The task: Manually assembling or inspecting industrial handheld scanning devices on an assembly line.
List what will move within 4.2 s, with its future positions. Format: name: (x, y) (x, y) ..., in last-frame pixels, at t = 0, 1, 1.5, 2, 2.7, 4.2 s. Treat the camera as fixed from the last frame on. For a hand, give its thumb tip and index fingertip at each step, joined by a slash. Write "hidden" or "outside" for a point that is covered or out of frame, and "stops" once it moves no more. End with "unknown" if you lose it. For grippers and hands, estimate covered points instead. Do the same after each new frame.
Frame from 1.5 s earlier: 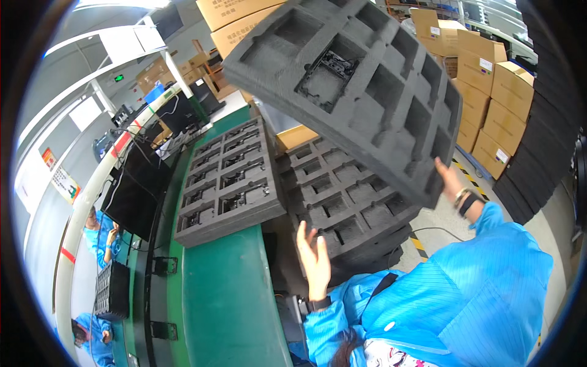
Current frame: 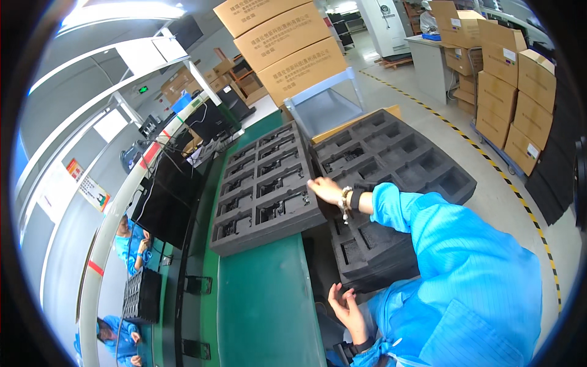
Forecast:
black scanner housing: (344, 158) (344, 158) (408, 154) (339, 179) (286, 219) (287, 216)
left hand: (350, 293)/(335, 285) (382, 301)/(372, 291) (391, 316)/(380, 307) (385, 327)/(374, 313) (250, 209)/(278, 180) (240, 226)/(239, 203)
right hand: (308, 186)/(314, 183) (399, 145)/(404, 154) (426, 151)/(424, 155) (338, 228)/(351, 210) (342, 242)/(334, 232) (314, 211)/(290, 230)

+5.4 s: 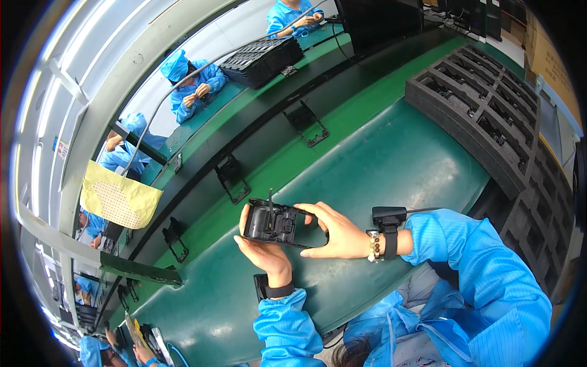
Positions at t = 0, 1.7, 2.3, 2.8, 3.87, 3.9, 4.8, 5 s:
black foam tray filled with housings: (482, 106) (482, 106) (482, 106) (482, 106) (449, 285) (444, 291) (347, 318) (339, 314)
black scanner housing: (283, 224) (350, 155) stops
left hand: (234, 236)/(245, 207) (325, 270)/(331, 262) (324, 265)/(330, 260) (329, 267)/(329, 260) (296, 347)/(276, 325) (283, 358)/(268, 337) (225, 319)/(223, 303) (223, 323)/(220, 308)
right hand: (307, 256)/(299, 206) (361, 159)/(370, 135) (360, 180)/(359, 163) (493, 161)/(504, 135) (514, 226)/(500, 228) (514, 204)/(501, 206) (371, 171)/(366, 163) (372, 179)/(360, 169)

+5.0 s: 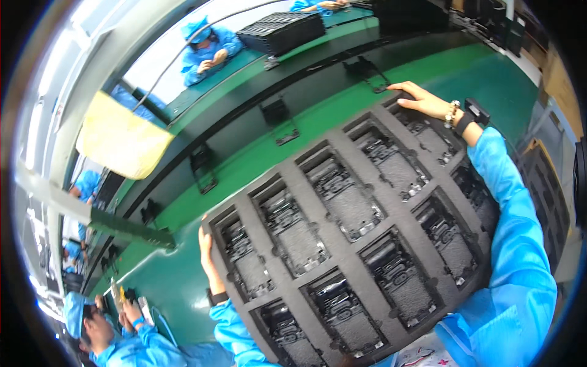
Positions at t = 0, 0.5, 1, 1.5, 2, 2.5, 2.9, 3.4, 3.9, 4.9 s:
black foam tray filled with housings: (347, 246) (372, 225) (378, 220) (372, 217) (369, 223) (354, 233) (340, 249) (339, 244) (345, 241) (354, 229)
black scanner housing: (241, 255) (241, 255) (241, 255) (241, 255) (241, 255) (241, 255) (241, 255) (241, 255) (241, 255) (188, 172)
left hand: (207, 236)/(207, 217) (196, 241)/(200, 232) (191, 232)/(196, 220) (191, 225)/(195, 213) (187, 228)/(191, 216) (190, 229)/(200, 217) (201, 228)/(218, 214) (195, 233)/(200, 220) (241, 256)/(204, 230) (201, 179)/(187, 153)
right hand: (401, 103)/(390, 89) (401, 91)/(390, 87) (399, 90)/(388, 88) (394, 88)/(384, 86) (396, 87)/(387, 85) (400, 87)/(390, 82) (404, 88)/(394, 87) (401, 89)/(396, 80) (427, 121)/(420, 98) (415, 54)/(411, 44)

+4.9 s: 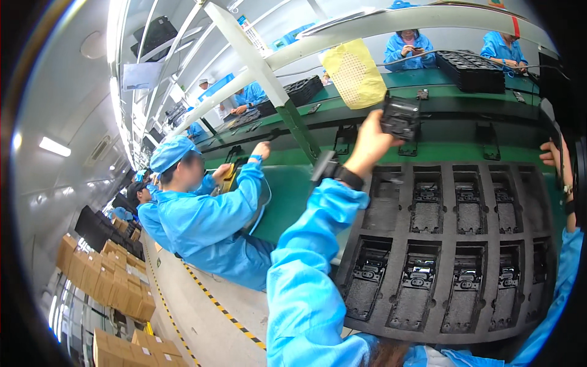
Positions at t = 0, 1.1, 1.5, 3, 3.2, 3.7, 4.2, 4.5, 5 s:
black scanner housing: (401, 121) (448, 155) (453, 146) (450, 151) (450, 152) (451, 148) (458, 151) (452, 148) (454, 149)
black scanner housing: hidden (472, 161) (476, 159) (477, 151) (476, 153) (473, 152) (479, 155) (470, 146) (468, 154)
left hand: (393, 134)/(392, 115) (422, 147)/(444, 147) (443, 155)/(431, 134) (431, 154)/(432, 159) (432, 156)/(433, 160) (425, 150)/(435, 149) (429, 150)/(442, 153) (430, 160)/(430, 153) (453, 185)/(448, 159)
right hand: (550, 142)/(550, 133) (479, 156)/(472, 153) (484, 155)/(474, 163) (488, 155)/(474, 160) (486, 156)/(471, 159) (483, 160)/(471, 165) (481, 151)/(459, 169) (467, 163)/(449, 168) (460, 193)/(469, 151)

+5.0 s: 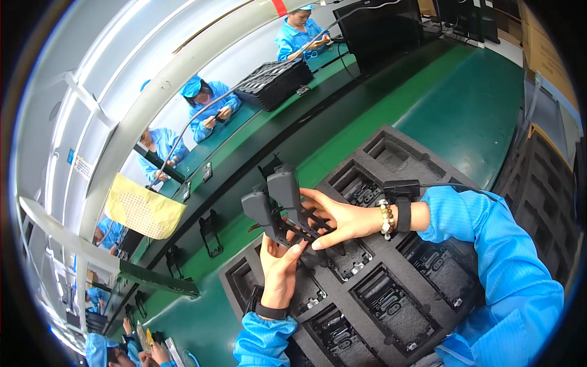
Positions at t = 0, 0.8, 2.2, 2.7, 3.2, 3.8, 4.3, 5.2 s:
black scanner housing: (271, 225) (271, 267) (266, 245) (279, 240) (276, 240) (267, 233) (269, 223) (278, 224)
black scanner housing: (295, 204) (307, 258) (300, 195) (306, 191) (304, 188) (311, 192) (309, 191) (332, 127)
left hand: (302, 247)/(282, 218) (317, 266)/(273, 226) (282, 262)/(273, 214) (280, 247)/(286, 219) (255, 234)/(288, 225) (252, 236)/(263, 233) (263, 239)/(251, 219) (274, 232)/(268, 216)
right hand: (317, 248)/(300, 189) (335, 256)/(297, 226) (313, 230)/(314, 171) (309, 221)/(311, 180) (309, 203)/(303, 207) (323, 177)/(294, 198) (324, 174)/(292, 198) (332, 122)/(329, 124)

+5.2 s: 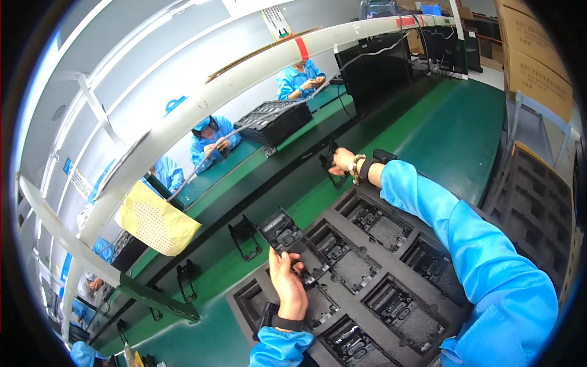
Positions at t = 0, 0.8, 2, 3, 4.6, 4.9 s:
black scanner housing: (291, 243) (279, 243) (386, 135) (368, 153) stops
black scanner housing: (333, 163) (325, 198) stops
black scanner housing: (316, 306) (316, 306) (316, 306) (316, 306) (316, 306) (281, 256)
left hand: (286, 252)/(278, 239) (271, 255)/(262, 245) (300, 246)/(279, 231) (307, 246)/(303, 232) (277, 286)/(276, 285) (247, 266)/(241, 245)
right hand: (332, 160)/(329, 162) (297, 223)/(308, 223) (376, 142)/(378, 145) outside (383, 216)/(371, 199) (368, 199)/(366, 197)

